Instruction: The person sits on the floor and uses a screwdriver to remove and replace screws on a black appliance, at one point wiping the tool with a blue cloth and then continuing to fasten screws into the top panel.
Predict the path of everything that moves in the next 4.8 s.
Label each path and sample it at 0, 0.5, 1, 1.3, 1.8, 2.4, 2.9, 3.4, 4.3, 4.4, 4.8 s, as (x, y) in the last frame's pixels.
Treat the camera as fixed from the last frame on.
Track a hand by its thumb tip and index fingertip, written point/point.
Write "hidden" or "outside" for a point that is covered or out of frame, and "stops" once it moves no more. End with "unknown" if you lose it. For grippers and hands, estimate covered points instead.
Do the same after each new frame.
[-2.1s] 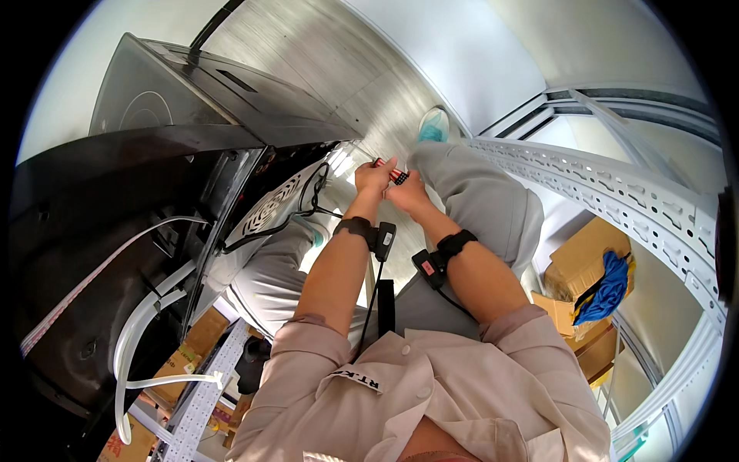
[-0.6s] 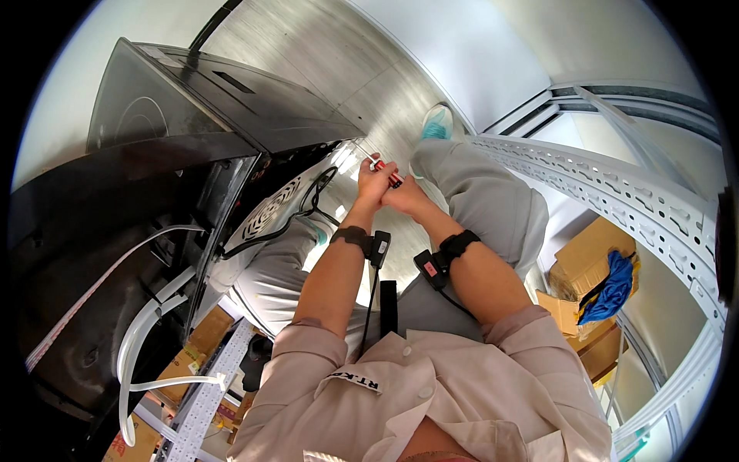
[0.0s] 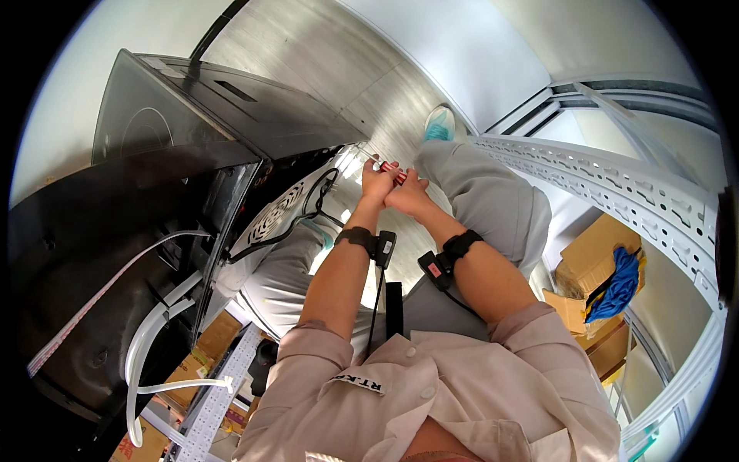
left hand: (397, 166)/(379, 155) (400, 166)/(382, 161) (394, 163)/(382, 162) (394, 159)/(388, 156) (396, 161)/(387, 158) (397, 163)/(388, 163) (397, 161)/(388, 160) (395, 159)/(388, 155) (355, 146)/(357, 147) (354, 145)/(356, 147) (360, 146)/(364, 147)
right hand: (383, 200)/(409, 171) (391, 197)/(426, 170) (388, 200)/(422, 180) (391, 199)/(425, 176) (389, 197)/(417, 178) (388, 198)/(409, 183) (389, 192)/(418, 178) stops

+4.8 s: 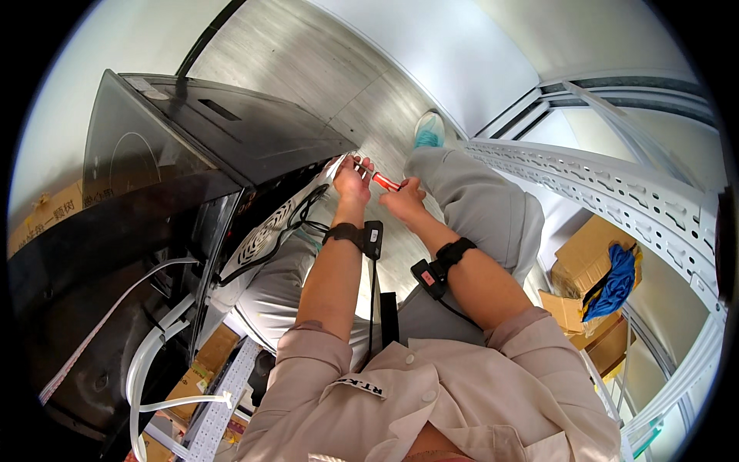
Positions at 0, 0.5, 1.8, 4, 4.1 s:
red and white handled screwdriver: (380, 179) (391, 189) (550, 315) (378, 291) (369, 295)
small metal screw: hidden (360, 156) (628, 451) hidden hidden
left hand: (349, 156)/(354, 156) (368, 138)/(369, 137) (618, 458)/(623, 453) (304, 360)/(296, 343) (304, 347)/(296, 330)
right hand: (380, 199)/(407, 185) (375, 198)/(378, 202) (531, 339)/(545, 311) (384, 320)/(386, 305) (376, 322)/(378, 307)

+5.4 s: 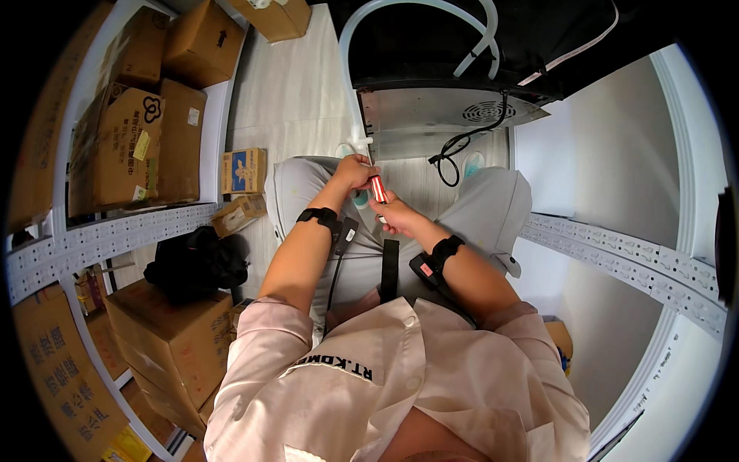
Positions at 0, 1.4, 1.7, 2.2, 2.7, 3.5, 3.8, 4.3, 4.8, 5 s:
left hand: (377, 169)/(372, 168) (377, 184)/(365, 157) (379, 183)/(365, 154) (378, 183)/(366, 154) (381, 183)/(368, 160) (381, 185)/(372, 187) (385, 183)/(380, 187) (384, 189)/(377, 186) (391, 187)/(377, 190) (388, 184)/(372, 185)

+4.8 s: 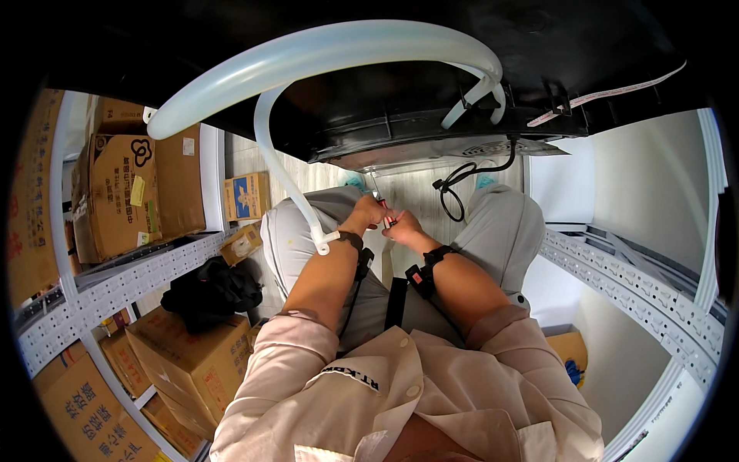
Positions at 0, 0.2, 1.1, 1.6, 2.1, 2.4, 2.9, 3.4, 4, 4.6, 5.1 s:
left hand: (395, 211)/(381, 214) (392, 207)/(376, 208) (397, 204)/(384, 213) (386, 207)/(384, 206) (395, 207)/(386, 205) (390, 208)/(382, 202) (394, 203)/(389, 204) (387, 203)/(384, 199) (371, 176)/(368, 178) stops
right hand: (381, 233)/(390, 227) (376, 235)/(388, 228) (386, 231)/(402, 222) (380, 230)/(390, 232) (384, 232)/(397, 214) (385, 231)/(391, 229) (385, 232)/(400, 222) (386, 230)/(393, 225) stops

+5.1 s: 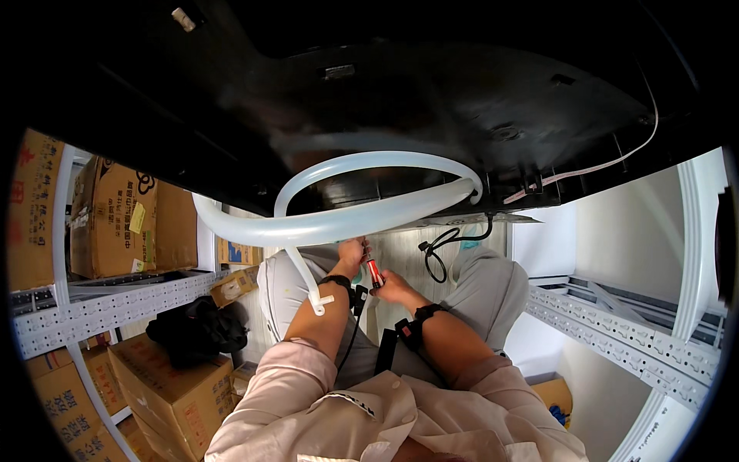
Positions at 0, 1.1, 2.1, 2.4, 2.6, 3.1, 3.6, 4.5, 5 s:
red and white handled screwdriver: (373, 268) (375, 264) (386, 275) (418, 273) (436, 293) (479, 394) (472, 444) (527, 428) (555, 438)
small metal screw: hidden hidden hidden hidden hidden (465, 431) outside (575, 416) (584, 437)
left hand: (361, 235)/(365, 236) (364, 234)/(366, 235) (406, 238)/(408, 239) (445, 238)/(451, 240) (462, 268)/(474, 270) (440, 415)/(480, 445) outside (564, 431)/(592, 401) (584, 439)/(587, 434)
right hand: (370, 293)/(380, 283) (372, 289)/(383, 281) (375, 286)/(374, 281) (405, 292)/(395, 283) (424, 319)/(416, 309) (464, 421)/(471, 387) outside/(471, 437) (508, 451)/(519, 424) (538, 439)/(545, 418)

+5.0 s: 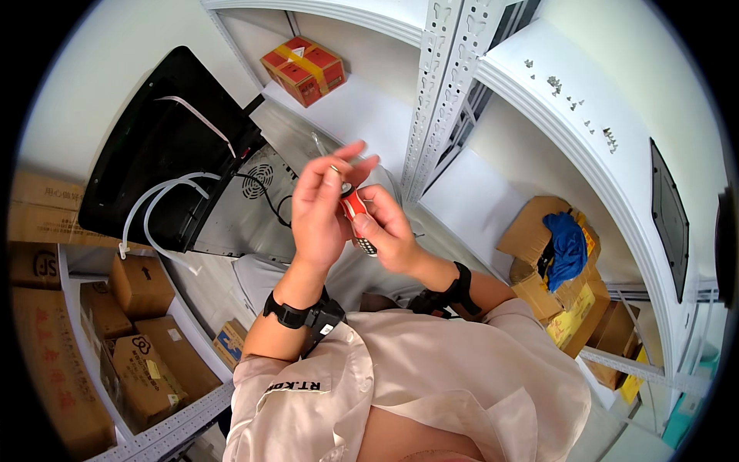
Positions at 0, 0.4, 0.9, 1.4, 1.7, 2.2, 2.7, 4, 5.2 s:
red and white handled screwdriver: (351, 200) (406, 230) (426, 205) (411, 194) (358, 198) (252, 218) (242, 245) (244, 256) (230, 200)
blue cloth: (566, 247) (566, 247) (564, 244) (550, 218) (473, 177) (245, 248) (230, 233) (235, 232) (229, 226)
small metal screw: (334, 169) (417, 196) (450, 224) (442, 208) (397, 204) hidden hidden hidden hidden
left hand: (330, 169)/(347, 165) (414, 196)/(422, 203) (454, 236)/(452, 228) (440, 209)/(438, 207) (394, 212)/(392, 208) (279, 243)/(280, 235) (263, 243)/(260, 233) (266, 249)/(261, 244) (249, 229)/(257, 211)
right hand: (356, 217)/(348, 203) (438, 213)/(424, 201) (546, 259)/(554, 263) (571, 228)/(570, 223) (515, 191)/(511, 167) (307, 245)/(276, 226) (269, 242)/(257, 232) (280, 247)/(258, 238) (264, 234)/(264, 221)

